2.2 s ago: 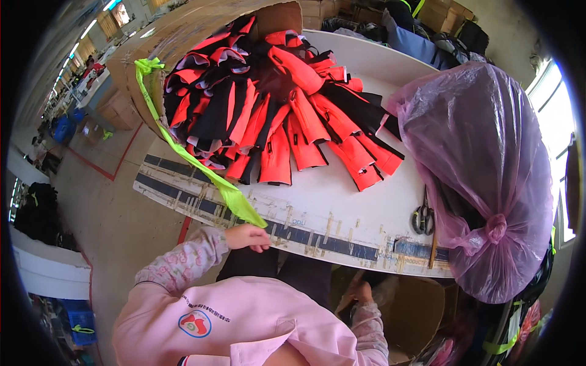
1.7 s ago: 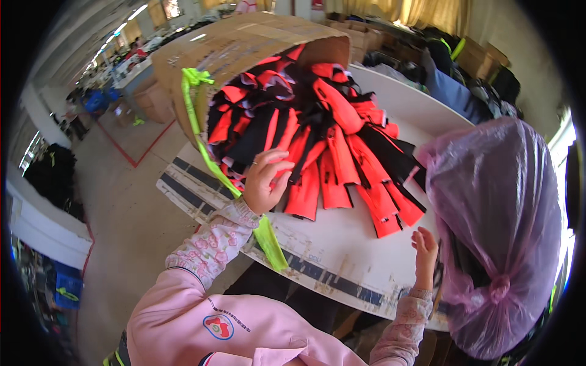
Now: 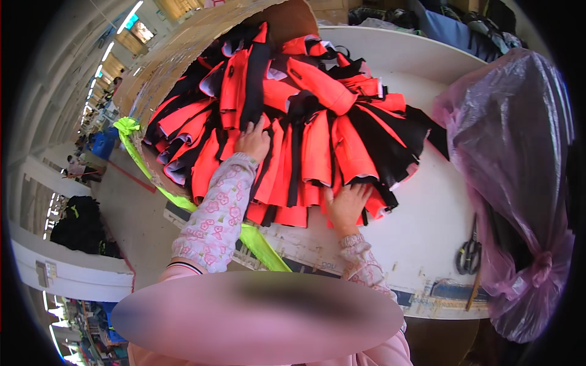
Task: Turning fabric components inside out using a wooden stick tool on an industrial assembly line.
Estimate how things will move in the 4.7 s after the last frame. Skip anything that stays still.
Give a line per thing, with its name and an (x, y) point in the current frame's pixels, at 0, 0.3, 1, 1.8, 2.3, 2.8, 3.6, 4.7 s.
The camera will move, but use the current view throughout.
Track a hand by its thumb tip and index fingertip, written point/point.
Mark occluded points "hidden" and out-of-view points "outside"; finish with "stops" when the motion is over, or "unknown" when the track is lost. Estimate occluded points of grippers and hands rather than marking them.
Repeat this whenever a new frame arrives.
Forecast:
orange and black fabric pouch with strap: hidden hidden hidden (397, 134) (409, 224) (374, 267) (361, 264) (361, 271)
pile of orange and black fabric pouches: (284, 133) (296, 134) (281, 139) (276, 141) (267, 146) (272, 159) stops
left hand: (261, 134)/(257, 118) (276, 145)/(271, 132) (341, 190)/(337, 175) (341, 193)/(339, 178) (337, 196)/(338, 183) (358, 300)/(362, 288) (347, 297)/(354, 292) (345, 295)/(356, 302)
right hand: (328, 189)/(351, 178) (416, 192)/(411, 187) (354, 186)/(350, 172) (433, 151)/(438, 147) (430, 241)/(423, 240) (364, 288)/(368, 278) (366, 273)/(385, 254) (361, 312)/(365, 293)

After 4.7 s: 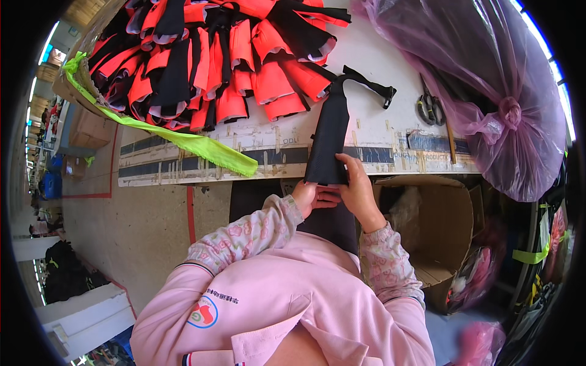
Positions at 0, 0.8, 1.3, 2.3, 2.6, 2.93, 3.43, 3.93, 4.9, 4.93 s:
orange and black fabric pouch with strap: (329, 139) (340, 143) (340, 144) (342, 145) (341, 149) (336, 148) (354, 148) (346, 147) (320, 106) (319, 106)
wooden stick: (451, 139) (451, 139) (451, 133) (362, 235) (361, 232) (346, 199) (365, 218) (356, 214) (382, 175) (384, 173)
left hand: (323, 175)/(337, 182) (335, 181)/(344, 183) (340, 181)/(350, 186) (338, 186)/(346, 185) (342, 188)/(351, 191) (344, 193)/(349, 198) (349, 187)/(356, 195) (346, 186)/(354, 194) (329, 144)/(339, 153) (327, 143)/(337, 152)
right hand: (347, 185)/(342, 156) (334, 148)/(342, 123) (453, 153)/(458, 148) (381, 281)/(377, 291) (378, 274)/(376, 285) (350, 212)/(347, 227) (365, 242)/(359, 254) (360, 242)/(356, 252) (415, 208)/(419, 209) (420, 206)/(424, 206)

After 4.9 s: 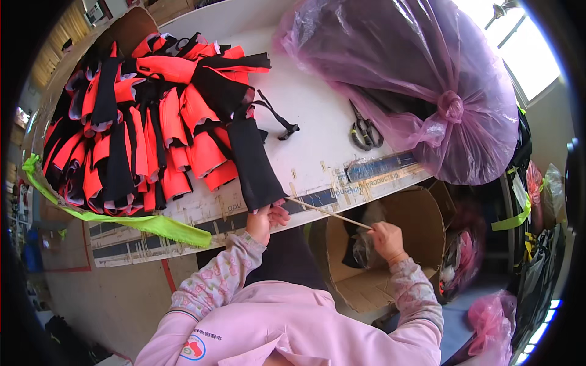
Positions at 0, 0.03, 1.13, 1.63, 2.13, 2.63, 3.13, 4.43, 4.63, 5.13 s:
orange and black fabric pouch with strap: (255, 165) (253, 164) (251, 169) (250, 169) (250, 171) (253, 169) (256, 167) (283, 188) stops
wooden stick: (330, 213) (331, 211) (324, 145) stops
black scissors: (363, 130) (363, 130) (369, 136) hidden hidden hidden (400, 153) stops
gray foam pad: hidden hidden hidden hidden (370, 92) (359, 123) (334, 146) hidden hidden hidden
left hand: (271, 199)/(283, 204) (269, 199)/(281, 204) (267, 205)/(279, 211) (265, 205)/(277, 209) (269, 208)/(278, 212) (269, 205)/(283, 209) (272, 201)/(285, 206) (295, 229)/(300, 227) (296, 234)/(299, 231) (291, 233)/(296, 232)
right hand: (371, 233)/(376, 232) (377, 229)/(381, 228) (374, 150)/(375, 142) (400, 153)/(402, 151) (384, 113)/(382, 105) (366, 142)/(363, 150) (351, 135)/(362, 116) (294, 239)/(296, 236) (293, 244)/(295, 243) (285, 241)/(293, 244)

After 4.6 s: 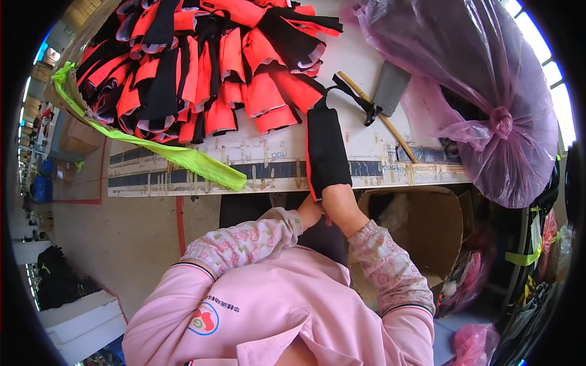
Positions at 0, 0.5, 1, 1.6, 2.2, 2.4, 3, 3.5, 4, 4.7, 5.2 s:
orange and black fabric pouch with strap: (327, 150) (328, 150) (332, 164) (326, 159) (323, 154) (321, 150) (324, 143) (323, 144) (326, 145) (326, 144) (320, 145)
left hand: (332, 199)/(336, 197) (329, 197)/(334, 197) (322, 204)/(327, 191) (316, 201)/(319, 187) (321, 202)/(325, 197) (320, 194)/(324, 194) (325, 181)/(330, 182) (323, 182)/(330, 184) (321, 181)/(329, 185) (320, 183)/(324, 181) (310, 185)/(316, 196)
right hand: (327, 209)/(329, 208) (319, 203)/(327, 209) (315, 208)/(316, 199) (310, 207)/(308, 203) (309, 198)/(307, 200) (317, 201)/(312, 200) (337, 188)/(344, 171) (359, 195)/(364, 183) (352, 191)/(352, 178) (328, 196)/(326, 183) (323, 203)/(318, 194)

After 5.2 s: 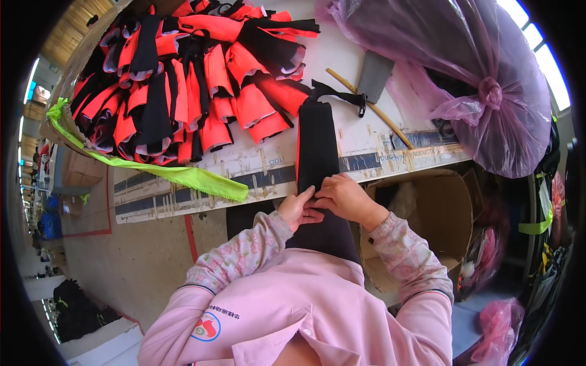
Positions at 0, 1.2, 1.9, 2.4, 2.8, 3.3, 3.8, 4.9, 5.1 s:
orange and black fabric pouch with strap: (317, 146) (350, 155) (330, 149) (292, 110) (299, 111) (336, 147) (298, 118) (320, 120) (429, 222)
wooden stick: (372, 107) (372, 107) (365, 103) (393, 130) (354, 195) (371, 200) (377, 180) (454, 172) (485, 169)
left hand: (313, 187)/(320, 197) (336, 194)/(343, 202) (339, 139)/(340, 129) (264, 86)/(272, 82) (262, 85)/(271, 79) (337, 138)/(338, 128) (286, 108)/(285, 96) (328, 131)/(329, 116) (393, 238)/(400, 209)
right hand: (328, 203)/(321, 194) (357, 201)/(358, 187) (405, 143)/(405, 130) (416, 191)/(414, 187) (393, 235)/(386, 239) (374, 205)/(368, 205) (391, 212)/(384, 215) (456, 216)/(446, 223) (478, 217)/(468, 218)

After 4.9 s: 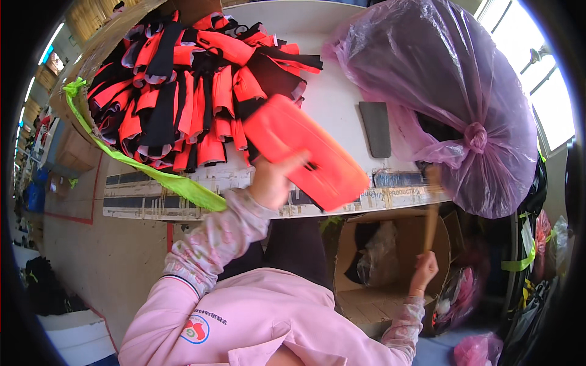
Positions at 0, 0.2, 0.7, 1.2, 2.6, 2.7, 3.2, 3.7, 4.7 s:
orange and black fabric pouch with strap: (307, 153) (399, 255) (343, 249) stops
orange and black fabric pouch with strap: (273, 124) (273, 124) (286, 122) (297, 182) (298, 187) (299, 188) (302, 192) stops
wooden stick: (431, 212) (462, 210) (364, 144) (355, 147) (355, 147) (355, 147) (355, 147) (355, 147) (344, 251)
left hand: (312, 164)/(315, 151) (363, 267)/(373, 242) (299, 139)/(290, 119) (302, 223)/(298, 206) (299, 220)/(309, 220) (299, 222)/(309, 222) (307, 224)/(313, 223) (305, 218)/(313, 220) (314, 220)/(321, 222)
right hand: (430, 253)/(420, 259) (452, 255)/(441, 256) (391, 181)/(398, 171) (319, 215)/(308, 181) (311, 220)/(311, 192) (307, 224)/(310, 191) (283, 183)/(300, 155) (321, 162)/(328, 145) (368, 298)/(365, 292)

